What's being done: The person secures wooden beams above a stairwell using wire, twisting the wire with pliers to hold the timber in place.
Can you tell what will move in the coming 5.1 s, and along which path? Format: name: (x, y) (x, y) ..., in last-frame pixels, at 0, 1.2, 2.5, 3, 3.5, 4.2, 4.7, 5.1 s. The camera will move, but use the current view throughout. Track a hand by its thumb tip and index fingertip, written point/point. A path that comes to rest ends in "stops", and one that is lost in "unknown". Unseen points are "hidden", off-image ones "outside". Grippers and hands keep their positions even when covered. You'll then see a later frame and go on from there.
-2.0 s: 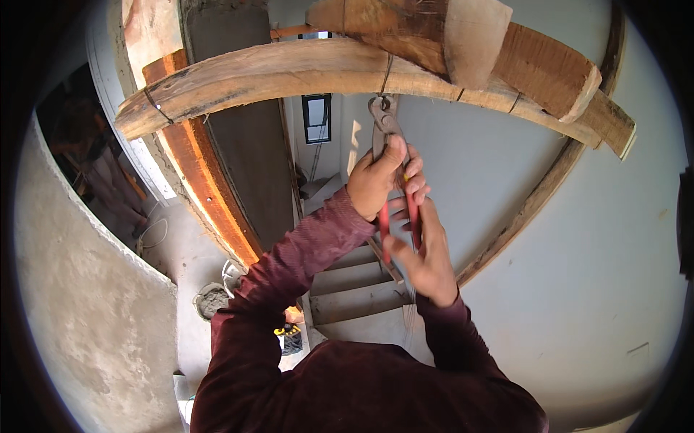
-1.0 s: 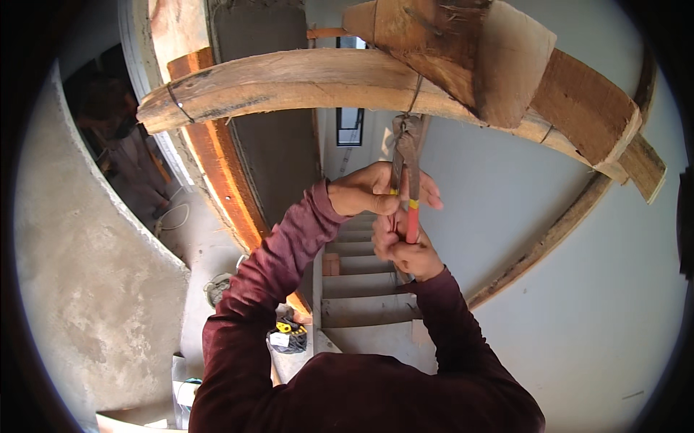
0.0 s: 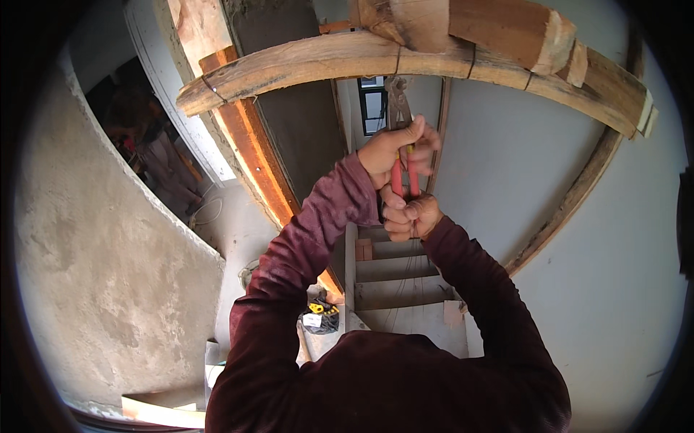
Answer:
red-handled pliers: (401, 143) (408, 144) (404, 183) (368, 208) (367, 288) outside hidden hidden
thin metal tie wire: (412, 254) (425, 250) (415, 273) (438, 257) (469, 264) (447, 286) (438, 289) (462, 242)
left hand: (424, 110)/(436, 142) (430, 130)/(423, 138) (412, 140)/(423, 153) (358, 177)/(356, 181) (339, 270)/(360, 258) (346, 431)/outside (378, 376)/(370, 380) (389, 326)/(384, 326)
right hand: (415, 210)/(405, 208) (409, 213)/(405, 206) (411, 231)/(399, 238) (436, 264)/(432, 263) (467, 265)/(465, 268) (471, 288)/(470, 291) (449, 280)/(448, 282) (442, 274)/(442, 274)

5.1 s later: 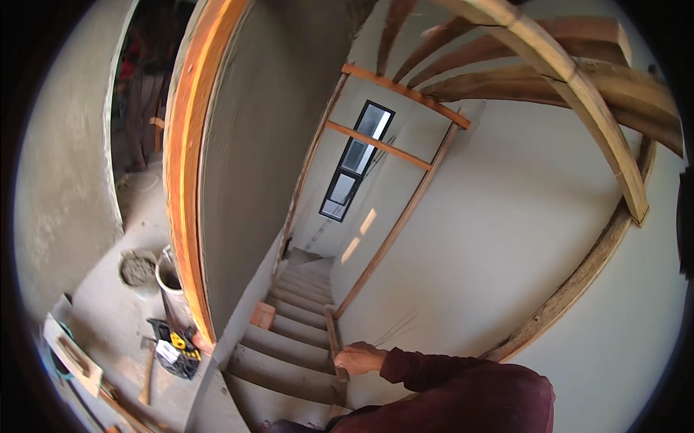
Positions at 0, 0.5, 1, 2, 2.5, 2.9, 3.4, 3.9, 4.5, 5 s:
thin metal tie wire: (385, 336) (370, 336) (344, 335) (456, 324) (419, 334) (455, 319) (418, 341) (401, 388) (361, 321) (334, 267)
left hand: (254, 402)/(248, 399) (262, 340)/(258, 344) (283, 281)/(257, 280) (404, 289)/(393, 278) unknown
right hand: (345, 366)/(345, 366) (348, 312)/(345, 310) (367, 353)/(366, 355) (476, 334)/(477, 334) (451, 350)/(449, 350) (468, 352)/(463, 354) (434, 354)/(430, 357) (407, 392)/(403, 390) (373, 319)/(369, 318) (383, 271)/(378, 273)

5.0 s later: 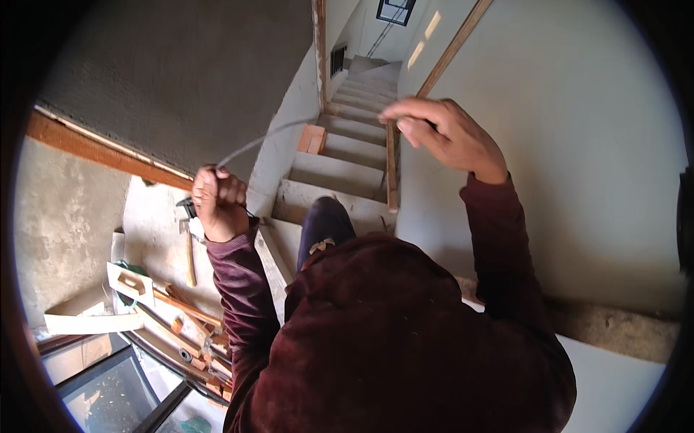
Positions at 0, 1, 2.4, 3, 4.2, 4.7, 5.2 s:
thin metal tie wire: (298, 123) hidden (442, 36) outside hidden hidden hidden
left hand: (204, 176)/(221, 176) (323, 75)/(328, 82) (283, 20)/(285, 23) (285, 19)/(286, 21) outside unknown
right hand: (401, 123)/(394, 124) (448, 84)/(443, 84) (434, 52)/(431, 55) outside unknown

